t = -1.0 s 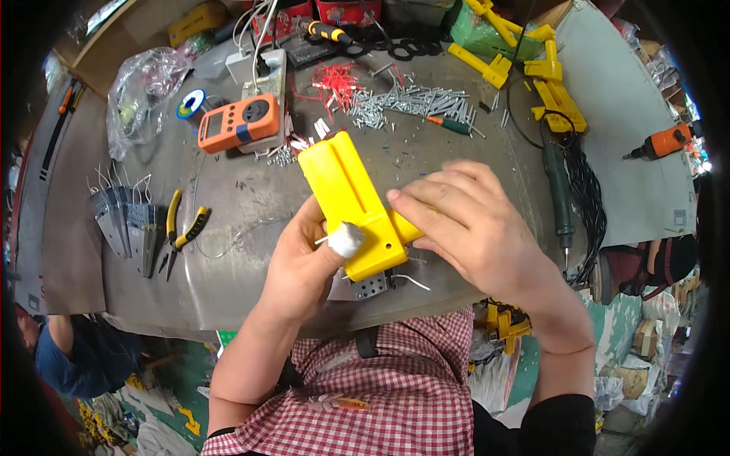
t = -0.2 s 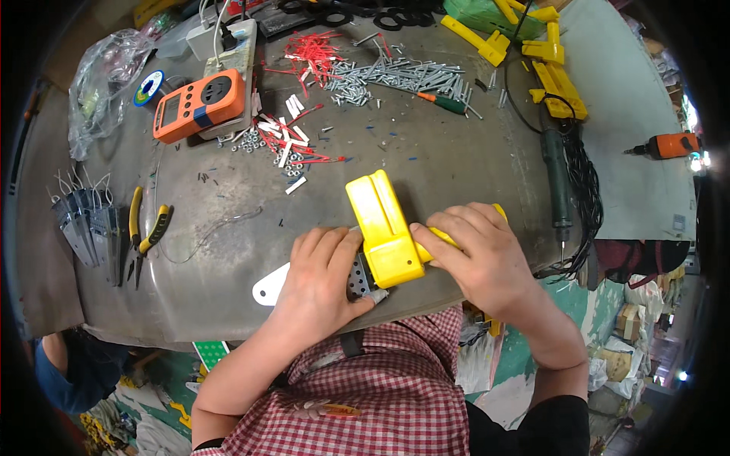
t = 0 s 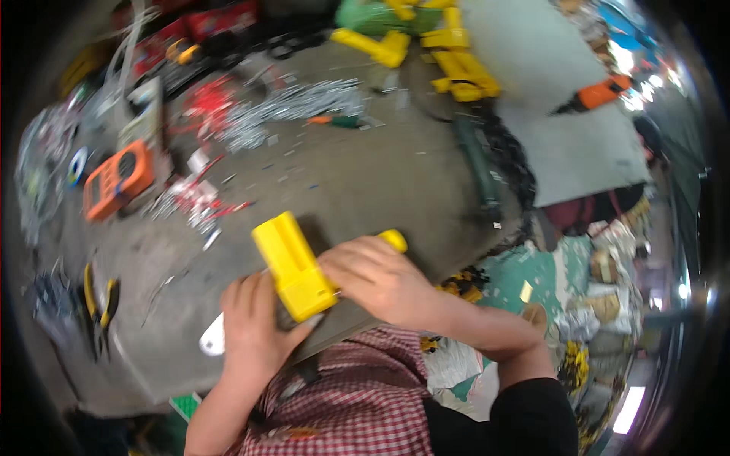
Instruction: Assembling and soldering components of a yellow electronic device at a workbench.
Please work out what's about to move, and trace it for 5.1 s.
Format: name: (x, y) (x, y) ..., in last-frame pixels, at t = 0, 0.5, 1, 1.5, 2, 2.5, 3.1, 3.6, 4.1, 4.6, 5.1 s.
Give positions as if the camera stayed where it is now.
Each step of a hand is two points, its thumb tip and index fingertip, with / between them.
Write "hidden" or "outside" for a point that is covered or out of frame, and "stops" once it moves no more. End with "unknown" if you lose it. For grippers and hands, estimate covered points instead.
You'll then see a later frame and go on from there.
yellow pipe welder with metal heating plate: (301, 287) (299, 314) (299, 310) (298, 309) (293, 306) (293, 306) (293, 306) (290, 309) (289, 308) (296, 310) (294, 304)
dark green electric screwdriver: (478, 165) (496, 165) (436, 235) (429, 232) (429, 227) (426, 229) (418, 237) (422, 237) (426, 228) (453, 232) (445, 251)
left hand: (306, 321)/(272, 276) (293, 345)/(269, 297) (290, 347)/(267, 295) (292, 346)/(269, 294) (286, 327)/(252, 284) (185, 252)/(187, 241) (252, 320)/(240, 313) (257, 322)/(247, 314) (262, 322)/(258, 312) (283, 331)/(259, 290) (289, 334)/(264, 289)
right hand: (350, 297)/(330, 270) (487, 173)/(494, 143) (486, 199)/(458, 184) (479, 196)/(452, 182) (474, 197)/(447, 178) (466, 199)/(438, 178) (470, 200)/(442, 181) (483, 206)/(455, 180) (480, 191)/(452, 170) (504, 191)/(474, 169) (501, 220)/(469, 192)

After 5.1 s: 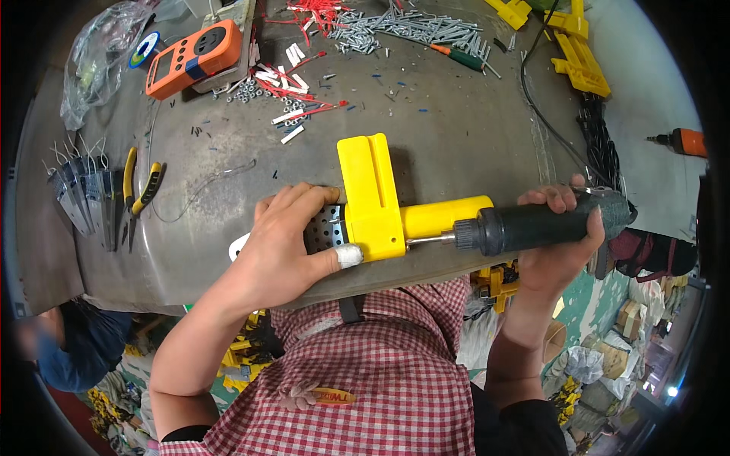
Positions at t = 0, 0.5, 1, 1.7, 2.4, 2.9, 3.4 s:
yellow pipe welder with metal heating plate: (374, 225) (367, 223) (371, 222) (371, 222) (364, 223) (367, 227) (354, 227)
dark green electric screwdriver: (540, 225) (527, 232) (526, 232) (525, 231) (530, 233) (530, 230) (564, 159)
left hand: (353, 259)/(339, 200) (346, 257)/(333, 202) (243, 152)/(243, 122) (288, 241)/(287, 229) (319, 266)/(315, 252) (328, 274)/(328, 258) (316, 276)/(307, 251)
right hand: (600, 215)/(579, 175) (588, 225)/(570, 185) (582, 225)/(567, 184) (583, 222)/(566, 182) (590, 220)/(572, 188) (584, 215)/(564, 187) (578, 125)/(565, 116)

